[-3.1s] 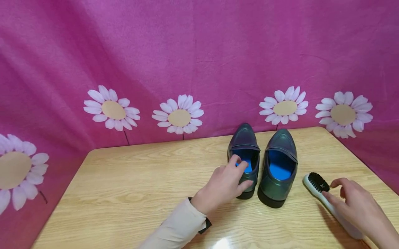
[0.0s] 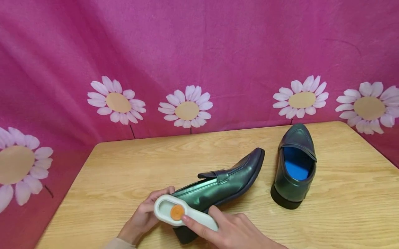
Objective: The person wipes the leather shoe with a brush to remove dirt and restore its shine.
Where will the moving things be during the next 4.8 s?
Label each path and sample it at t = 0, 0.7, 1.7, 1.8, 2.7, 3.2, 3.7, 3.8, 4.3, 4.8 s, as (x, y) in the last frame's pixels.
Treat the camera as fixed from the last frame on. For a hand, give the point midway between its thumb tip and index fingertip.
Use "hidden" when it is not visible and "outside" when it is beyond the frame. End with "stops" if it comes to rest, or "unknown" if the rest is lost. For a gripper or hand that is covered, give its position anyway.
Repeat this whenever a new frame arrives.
white shoe brush with orange button: (186, 215) (181, 208) (179, 210) (180, 203) (180, 212) (179, 217) (189, 199) (193, 195) (188, 204) (186, 210)
right hand: (195, 228) (190, 224) (180, 231) (182, 226) unknown

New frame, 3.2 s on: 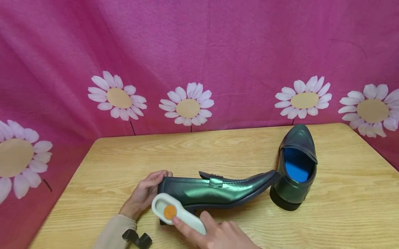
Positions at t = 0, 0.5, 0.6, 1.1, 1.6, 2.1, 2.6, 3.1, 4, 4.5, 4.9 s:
white shoe brush with orange button: (179, 215) (189, 197) (193, 193) (188, 202) (186, 208) (190, 199) (191, 204) (201, 197) (192, 220) (205, 192) (201, 200)
right hand: (182, 231) (193, 216) (196, 213) (191, 220) (191, 225) (197, 215) (199, 219) (205, 216) (199, 233) (210, 211) (207, 217)

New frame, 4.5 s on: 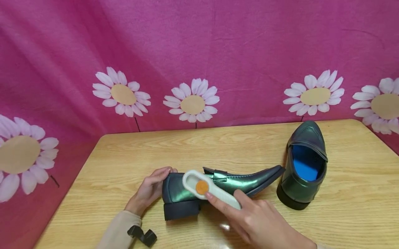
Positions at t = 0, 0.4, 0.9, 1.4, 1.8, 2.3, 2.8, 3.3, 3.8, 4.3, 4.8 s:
dark green leather loafer: (217, 189) (217, 188) (218, 189) (217, 189) (217, 189) (216, 187) (219, 193) (220, 193) (215, 191) (207, 186) (206, 183)
white shoe brush with orange button: (211, 191) (207, 199) (202, 209) (209, 201) (218, 185) (209, 200) (213, 195) (212, 202) (217, 188) (219, 182) (220, 182)
left hand: (176, 172) (176, 171) (176, 173) (177, 174) (176, 175) (178, 173) (186, 173) (189, 175) (183, 171) (177, 167) (178, 163)
right hand: (215, 211) (213, 216) (209, 226) (215, 218) (223, 203) (218, 213) (221, 209) (220, 214) (222, 204) (224, 198) (224, 201)

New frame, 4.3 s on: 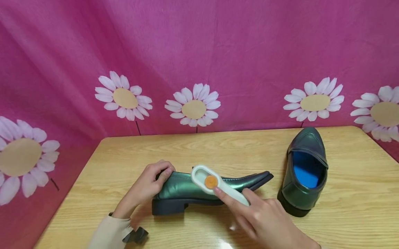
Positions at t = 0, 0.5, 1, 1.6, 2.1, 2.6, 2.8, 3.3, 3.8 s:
white shoe brush with orange button: (219, 186) (220, 186) (218, 189) (211, 199) (212, 198) (238, 174) (236, 191) (252, 181) (254, 183)
right hand: (224, 203) (225, 205) (224, 204) (219, 210) (218, 208) (239, 194) (237, 206) (252, 199) (257, 198)

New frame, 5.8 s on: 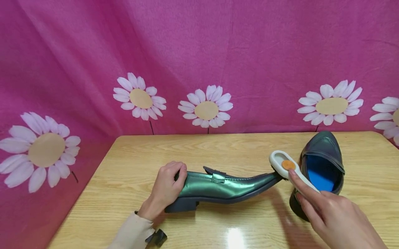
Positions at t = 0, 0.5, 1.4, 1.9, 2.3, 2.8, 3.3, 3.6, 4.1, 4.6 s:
dark green leather loafer: (219, 189) (220, 189) (219, 193) (218, 193) (218, 194) (217, 205) (215, 209) (217, 209) (217, 188) (216, 190)
white shoe brush with orange button: (295, 172) (277, 179) (275, 184) (276, 185) (277, 185) (261, 196) (259, 198) (260, 197) (265, 189) (264, 192)
left hand: (188, 170) (188, 170) (189, 172) (189, 172) (189, 173) (191, 183) (188, 177) (179, 175) (174, 170) (175, 169)
right hand: (290, 184) (277, 193) (274, 196) (271, 197) (270, 199) (259, 205) (257, 206) (258, 206) (265, 200) (263, 202)

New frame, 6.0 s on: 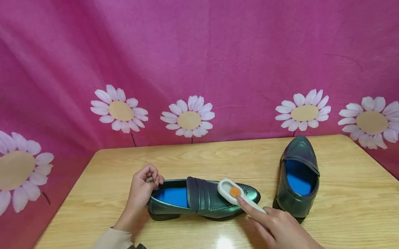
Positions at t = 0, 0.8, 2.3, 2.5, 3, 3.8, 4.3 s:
white shoe brush with orange button: (242, 197) (245, 193) (221, 200) (220, 197) (212, 196) (211, 193) (204, 215)
right hand: (244, 208) (245, 208) (222, 208) (221, 208) (215, 208) (213, 205) (210, 223)

